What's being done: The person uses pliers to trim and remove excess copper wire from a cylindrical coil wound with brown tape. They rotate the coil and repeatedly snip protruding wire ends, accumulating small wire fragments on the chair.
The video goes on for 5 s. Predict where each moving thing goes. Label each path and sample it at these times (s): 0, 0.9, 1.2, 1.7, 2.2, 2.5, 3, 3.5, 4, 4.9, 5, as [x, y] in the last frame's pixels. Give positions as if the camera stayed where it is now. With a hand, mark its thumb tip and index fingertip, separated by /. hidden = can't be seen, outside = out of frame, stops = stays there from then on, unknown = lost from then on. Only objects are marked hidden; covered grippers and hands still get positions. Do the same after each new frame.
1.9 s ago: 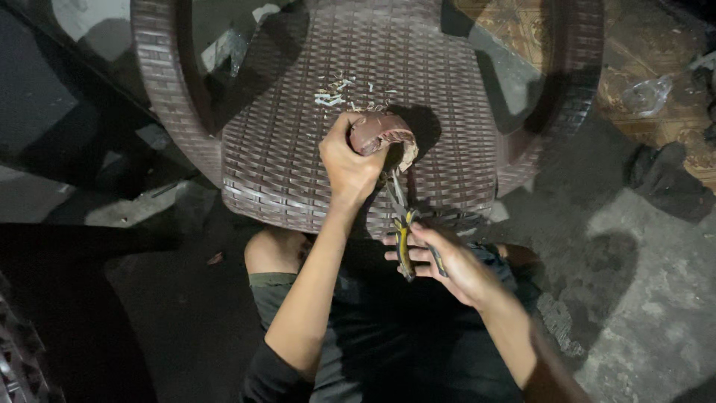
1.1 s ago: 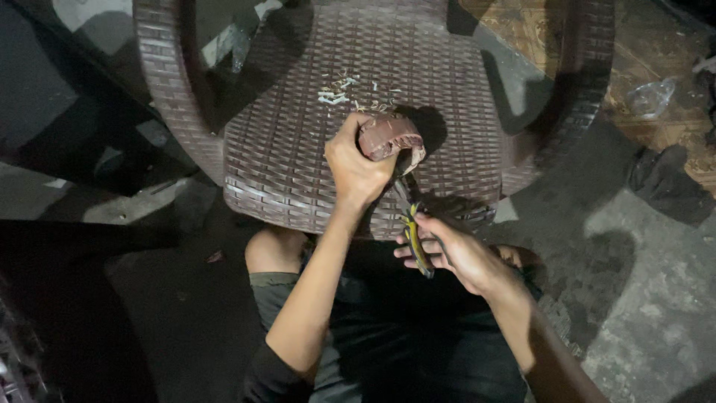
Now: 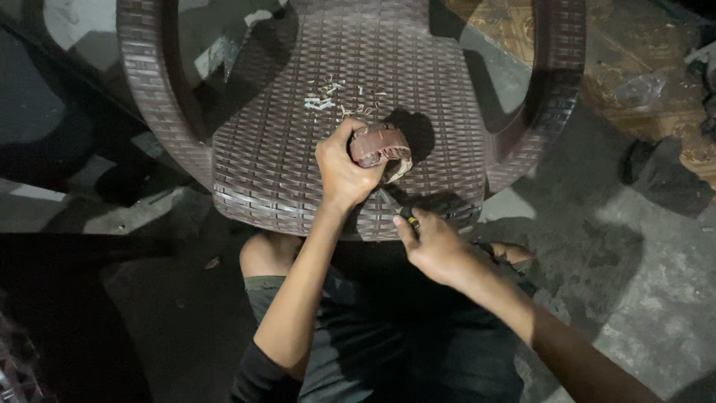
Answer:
brown copper-wound stator coil: [380, 149] [375, 146] [378, 150] [375, 151] [375, 149] [369, 141] [371, 137] [372, 132] [387, 140] stops
yellow and black needle-nose pliers: [407, 217] [412, 221] [408, 219] [409, 218] [408, 213] [419, 217] [452, 185] [421, 139] [428, 140] stops
left hand: [385, 148]/[369, 134] [378, 149]/[356, 135] [382, 158]/[360, 136] [378, 156]/[362, 135] [379, 150]/[359, 133] [371, 142]/[351, 126] [374, 139]/[351, 121] [376, 137]/[353, 117] [395, 148]/[375, 126] stops
right hand: [397, 210]/[414, 205] [424, 225]/[403, 235] [420, 216]/[400, 232] [402, 222]/[414, 229] [401, 225]/[424, 217] [412, 228]/[436, 205] [440, 196]/[431, 199] [397, 171]/[407, 150] [405, 160]/[408, 146] [406, 166]/[411, 155] [408, 163]/[412, 152]

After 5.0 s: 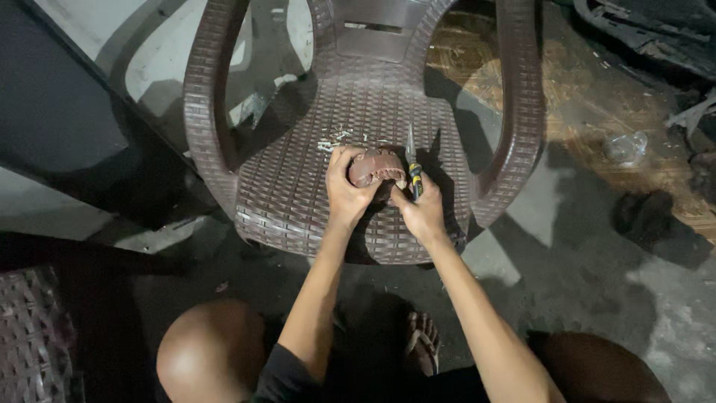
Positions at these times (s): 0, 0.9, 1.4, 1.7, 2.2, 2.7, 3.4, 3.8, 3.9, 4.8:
brown copper-wound stator coil: [376, 169] [391, 165] [393, 160] [384, 157] [381, 159] [385, 165] [386, 156] [387, 157] [387, 157] [389, 165]
yellow and black needle-nose pliers: [414, 169] [441, 156] [442, 153] [437, 154] [439, 160] [451, 169] [447, 161] [450, 162] [450, 162] [457, 169]
left hand: [380, 176]/[365, 155] [361, 169]/[383, 136] [347, 140]/[387, 148] [332, 138]/[374, 138] [330, 135]/[375, 138] [328, 136]/[375, 139] [324, 129]/[382, 135] [324, 128]/[382, 136] [325, 127]/[382, 135] [326, 133]/[378, 139]
right hand: [394, 187]/[397, 179] [410, 187]/[420, 164] [406, 178]/[415, 158] [405, 179]/[408, 162] [413, 191]/[415, 186] [419, 198]/[443, 206] [419, 187]/[431, 187] [423, 191]/[439, 193] [423, 191]/[439, 194] [423, 201]/[443, 197]

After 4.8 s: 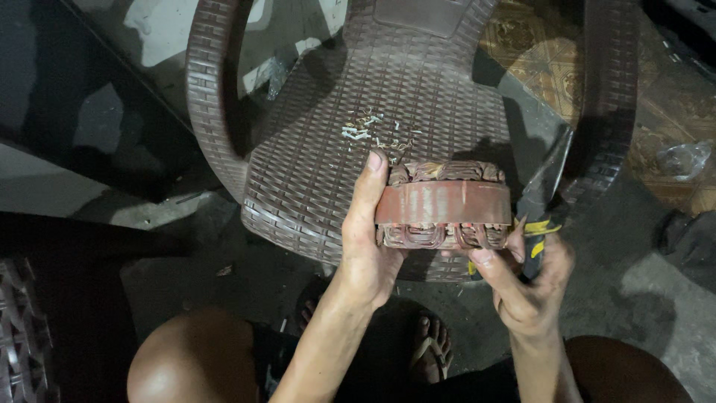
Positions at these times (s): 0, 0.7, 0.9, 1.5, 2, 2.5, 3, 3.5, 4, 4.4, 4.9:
brown copper-wound stator coil: [443, 205] [443, 205] [444, 206] [430, 194] [439, 199] [455, 212] [458, 219] [423, 183] [429, 183] stops
yellow and black needle-nose pliers: [533, 219] [532, 221] [532, 222] [518, 235] [549, 272] [535, 307] [503, 298] [499, 293] [494, 295] [487, 288] [489, 287]
left hand: [367, 161]/[432, 169] [365, 159]/[432, 170] [367, 162]/[424, 165] [345, 157]/[426, 160] [360, 157]/[433, 163] [380, 165]/[441, 169] [387, 169]/[416, 173] [337, 153]/[432, 152] [346, 155]/[425, 155] [350, 159]/[422, 158] [349, 162]/[420, 156]
right hand: [480, 253]/[508, 252] [484, 253]/[511, 257] [484, 252]/[507, 254] [497, 265]/[480, 239] [552, 297]/[539, 263] [542, 337]/[520, 304] [545, 399]/[519, 314] [548, 397]/[521, 308] [527, 374]/[496, 316] [520, 370]/[499, 307] [517, 379]/[496, 305]

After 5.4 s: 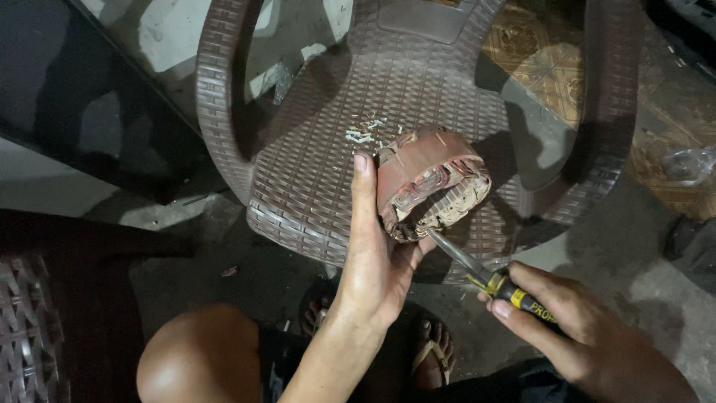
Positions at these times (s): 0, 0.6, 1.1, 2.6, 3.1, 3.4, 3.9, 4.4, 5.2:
brown copper-wound stator coil: [432, 182] [433, 181] [424, 176] [403, 182] [401, 187] [401, 187] [427, 201] [411, 186] [395, 178]
yellow and black needle-nose pliers: [491, 283] [473, 273] [455, 266] [418, 268] [415, 276] [424, 274] [426, 275] [420, 265] [403, 262]
left hand: [352, 165]/[422, 157] [357, 167]/[426, 161] [348, 164]/[415, 151] [339, 162]/[406, 152] [333, 172]/[402, 159] [326, 174]/[398, 161] [360, 190]/[415, 178] [353, 177]/[396, 166] [339, 174]/[377, 159]
right hand: [518, 361]/[499, 300] [510, 329]/[488, 294] [470, 273]/[447, 276] [425, 282]/[406, 281] [434, 266]/[428, 315] [441, 273]/[432, 305] [444, 276]/[428, 295] [410, 275]/[421, 266] [405, 290]/[413, 251]

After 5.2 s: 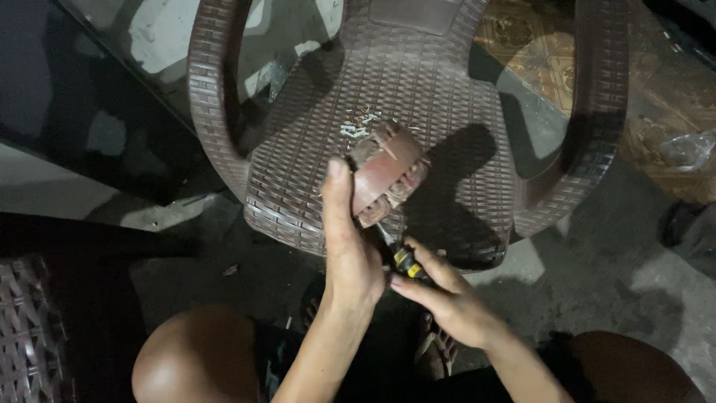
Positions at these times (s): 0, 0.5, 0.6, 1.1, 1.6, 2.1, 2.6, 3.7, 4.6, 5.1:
brown copper-wound stator coil: [387, 172] [394, 178] [401, 181] [423, 200] [405, 189] [396, 181] [414, 185] [429, 191] [426, 195] [414, 194]
yellow and black needle-nose pliers: [402, 256] [406, 264] [409, 265] [416, 274] [410, 274] [410, 261] [419, 266] [430, 269] [425, 270] [414, 270]
left hand: [330, 171]/[369, 153] [329, 173]/[389, 159] [340, 172]/[390, 161] [364, 197]/[410, 176] [335, 189]/[388, 167] [334, 183]/[380, 164] [351, 183]/[405, 167] [370, 193]/[429, 183] [392, 198]/[404, 172] [378, 204]/[407, 179]
right hand: [403, 284]/[412, 245] [422, 266]/[403, 286] [421, 265]/[408, 288] [428, 276]/[429, 296] [432, 288]/[424, 307] [411, 285]/[408, 286] [445, 292]/[426, 288] [454, 290]/[426, 281] [439, 285]/[413, 282] [426, 288]/[410, 308]

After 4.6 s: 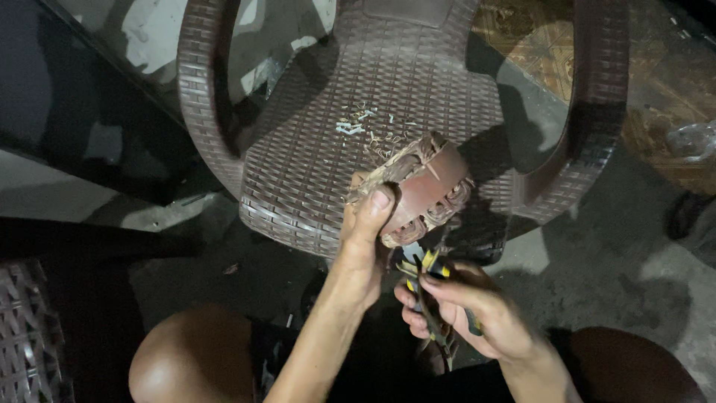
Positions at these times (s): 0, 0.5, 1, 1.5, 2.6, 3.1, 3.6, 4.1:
brown copper-wound stator coil: [417, 190] [406, 189] [397, 194] [409, 196] [405, 203] [422, 200] [425, 201] [400, 187]
yellow and black needle-nose pliers: [420, 266] [408, 266] [411, 270] [412, 269] [411, 279] [419, 266] [422, 265] [405, 257]
left hand: [381, 194]/[396, 167] [369, 200]/[400, 175] [340, 226]/[399, 180] [368, 224]/[402, 182] [335, 232]/[404, 192] [379, 218]/[429, 203] [410, 229]/[412, 183] [357, 203]/[409, 199]
right hand: [433, 281]/[407, 279] [420, 285]/[405, 305] [426, 297]/[404, 295] [401, 290]/[403, 295] [439, 316]/[410, 304] [426, 291]/[405, 280] [423, 276]/[401, 279] [428, 292]/[395, 269]

